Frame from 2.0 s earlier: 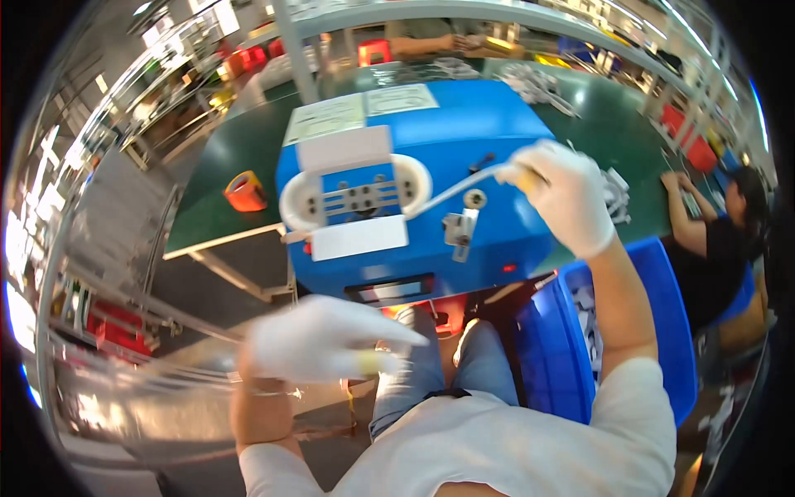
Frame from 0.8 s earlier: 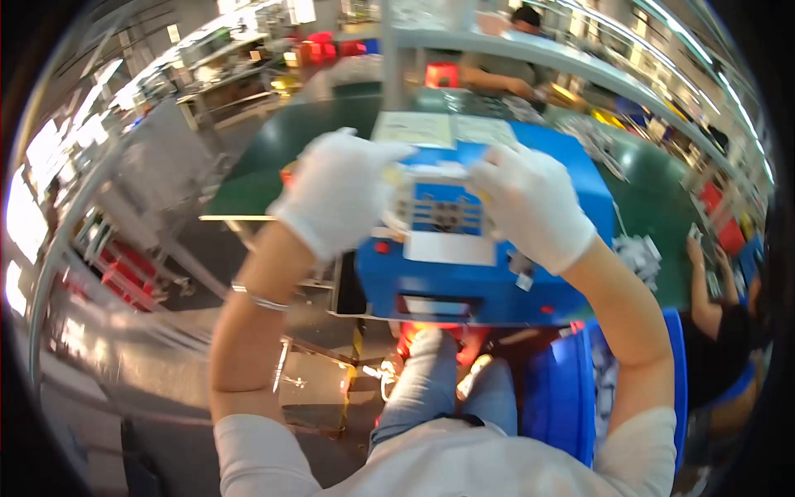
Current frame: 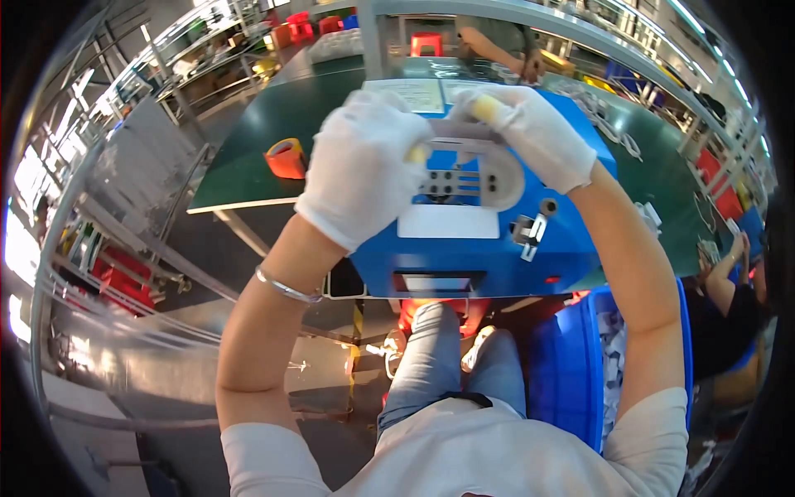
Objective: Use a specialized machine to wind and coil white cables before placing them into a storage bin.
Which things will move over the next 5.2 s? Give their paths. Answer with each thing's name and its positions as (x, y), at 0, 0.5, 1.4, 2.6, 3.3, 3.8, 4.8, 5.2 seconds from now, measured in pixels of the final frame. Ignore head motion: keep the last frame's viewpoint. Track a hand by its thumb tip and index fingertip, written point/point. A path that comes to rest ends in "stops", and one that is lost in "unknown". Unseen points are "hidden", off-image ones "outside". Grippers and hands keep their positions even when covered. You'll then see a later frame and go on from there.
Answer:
white cable: (478, 143) (442, 141) (465, 150) (637, 131) (648, 245) stops
white cardboard cable holder: (450, 181) (453, 188) (462, 188) (622, 107) (649, 239) stops
white cardboard cable holder: hidden hidden hidden hidden hidden hidden (527, 194) (459, 182)
left hand: (418, 150)/(422, 136) (423, 155)/(431, 131) (371, 161)/(352, 125) (444, 359)/(451, 281) (439, 364)/(443, 350) (375, 372)/(372, 364) (442, 181)/(460, 140) (371, 164)/(379, 137)
right hand: (470, 106)/(456, 119) (474, 141)/(461, 132) (494, 109)/(464, 136) (611, 119)/(606, 102) (602, 270)/(610, 261) (604, 334)/(621, 332) (576, 308)/(576, 279) (523, 173)/(515, 149)

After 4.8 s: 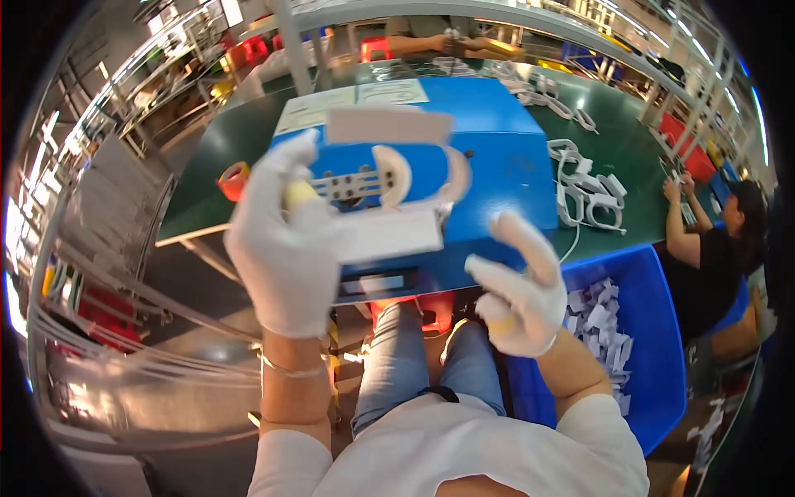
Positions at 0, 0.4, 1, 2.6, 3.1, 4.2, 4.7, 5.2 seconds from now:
white cardboard cable holder: (385, 184) (325, 188) stops
white cable: hidden hidden hidden (421, 296) (479, 293) (461, 224) (492, 156) (499, 167)
left hand: (309, 191)/(317, 149) (259, 187)/(263, 162) (329, 234)/(346, 237) (228, 377)/(224, 377) (208, 367)/(216, 373) (280, 212)/(277, 214) (285, 220)/(266, 203) (283, 302)/(277, 273)
right hand: (482, 290)/(476, 259) (394, 163)/(391, 142) (354, 130)/(353, 122) (485, 285)/(463, 292) (584, 259)/(572, 253) (572, 232)/(565, 243) (574, 141)/(569, 146) (590, 156)/(588, 169)

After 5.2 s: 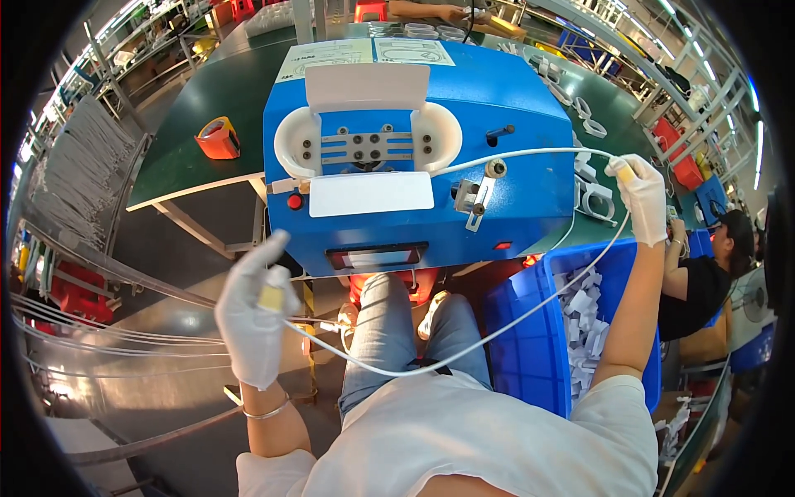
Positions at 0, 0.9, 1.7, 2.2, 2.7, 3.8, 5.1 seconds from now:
white cable: (547, 152) (489, 162) (452, 177) (438, 164) (439, 113) (361, 100) (369, 120)
left hand: (286, 277)/(278, 241) (410, 342)/(412, 327) (453, 331)/(462, 308) (351, 346)/(375, 323) (377, 59)/(406, 57) (329, 96)/(346, 54) (286, 167)/(284, 125)
right hand: (616, 156)/(612, 168) (556, 187)/(556, 203) (538, 179)/(537, 183) (541, 143)/(546, 146) (409, 21)/(406, 9) (377, 66)/(368, 78) (410, 72)/(380, 92)

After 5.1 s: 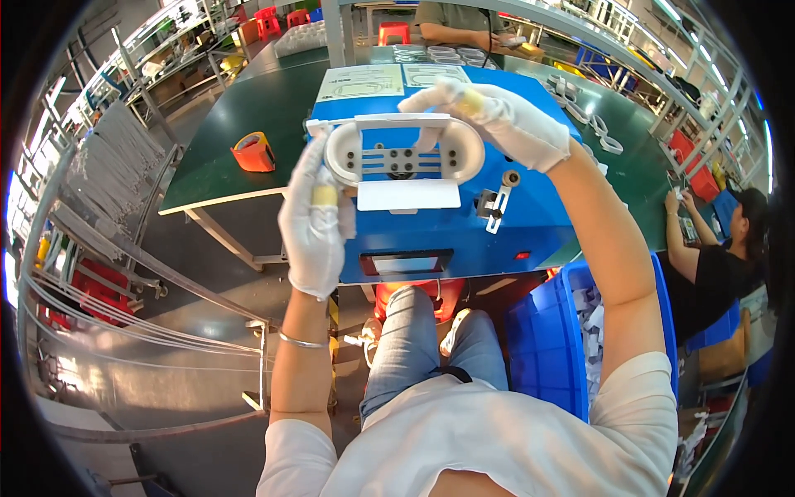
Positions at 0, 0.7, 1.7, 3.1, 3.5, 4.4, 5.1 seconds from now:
white cardboard cable holder: (405, 159) (353, 163) (599, 206) (599, 206) hidden hidden hidden
white cable: (405, 134) (385, 169) (600, 208) (600, 208) hidden hidden hidden
white cardboard cable holder: hidden hidden (602, 313) (621, 279) (563, 217) (411, 144) (405, 150)
left hand: (333, 171)/(330, 135) (338, 216)/(340, 159) (401, 281)/(375, 251) (595, 274)/(579, 256) (517, 196)/(540, 165) (341, 188)/(350, 190) (54, 306)/(40, 330)
right hand: (440, 94)/(414, 111) (415, 122)/(410, 122) (571, 311)/(569, 309) (573, 295)/(578, 285) (598, 251)/(597, 229) (478, 109)/(456, 98) (490, 113)/(479, 76)

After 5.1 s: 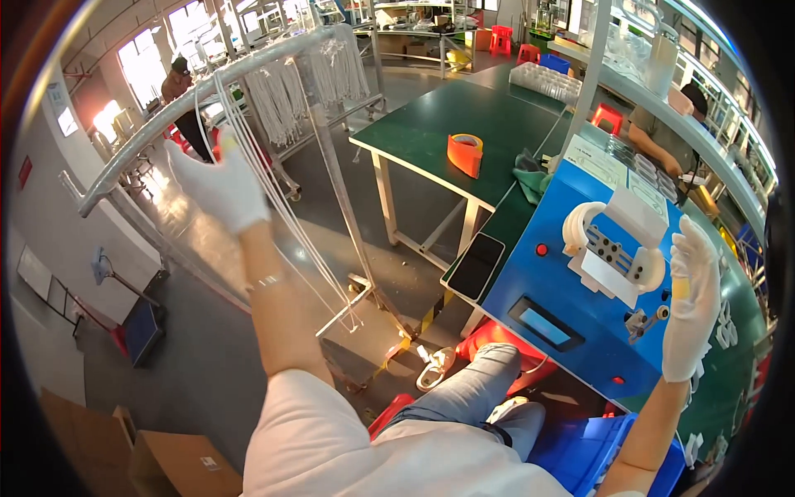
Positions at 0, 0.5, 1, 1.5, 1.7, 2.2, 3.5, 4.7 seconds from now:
white cable: (242, 143) (421, 200) (496, 359) (603, 407) (609, 354) (629, 332) (683, 318) (653, 316)
left hand: (234, 126)/(196, 128) (553, 412)/(556, 409) (298, 264)/(339, 300) (611, 395)/(601, 411) (593, 318)/(593, 319) (565, 233)/(562, 235) (526, 311)/(525, 314) (508, 427)/(517, 426)
right hand: (680, 257)/(686, 227) (491, 268)/(469, 219) (685, 409)/(676, 380) (647, 428)/(645, 392) (636, 408)/(623, 409) (651, 388)/(651, 391) (710, 353)/(705, 357) (681, 352)/(667, 369)

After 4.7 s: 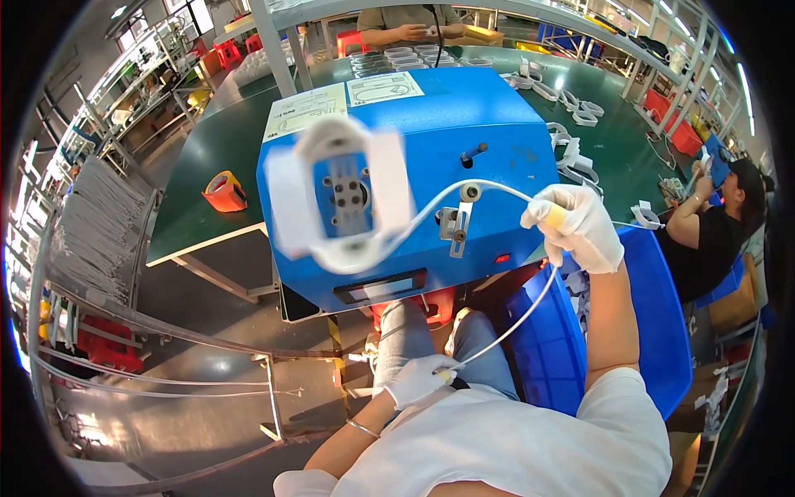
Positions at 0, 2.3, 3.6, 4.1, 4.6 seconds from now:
white cardboard cable holder: (340, 195) (362, 190) (362, 189) (363, 187) (485, 51)
white cable: (478, 184) (349, 145) (354, 154) (349, 157) (522, 74)
left hand: (452, 374)/(460, 363) (303, 167)/(309, 134) (274, 219)/(274, 186) (352, 239)/(367, 216) (363, 357)/(316, 232)
right hand: (533, 201)/(535, 223) (351, 139)/(338, 142) (364, 125)/(347, 143) (370, 159)/(351, 152) (535, 77)/(530, 76)

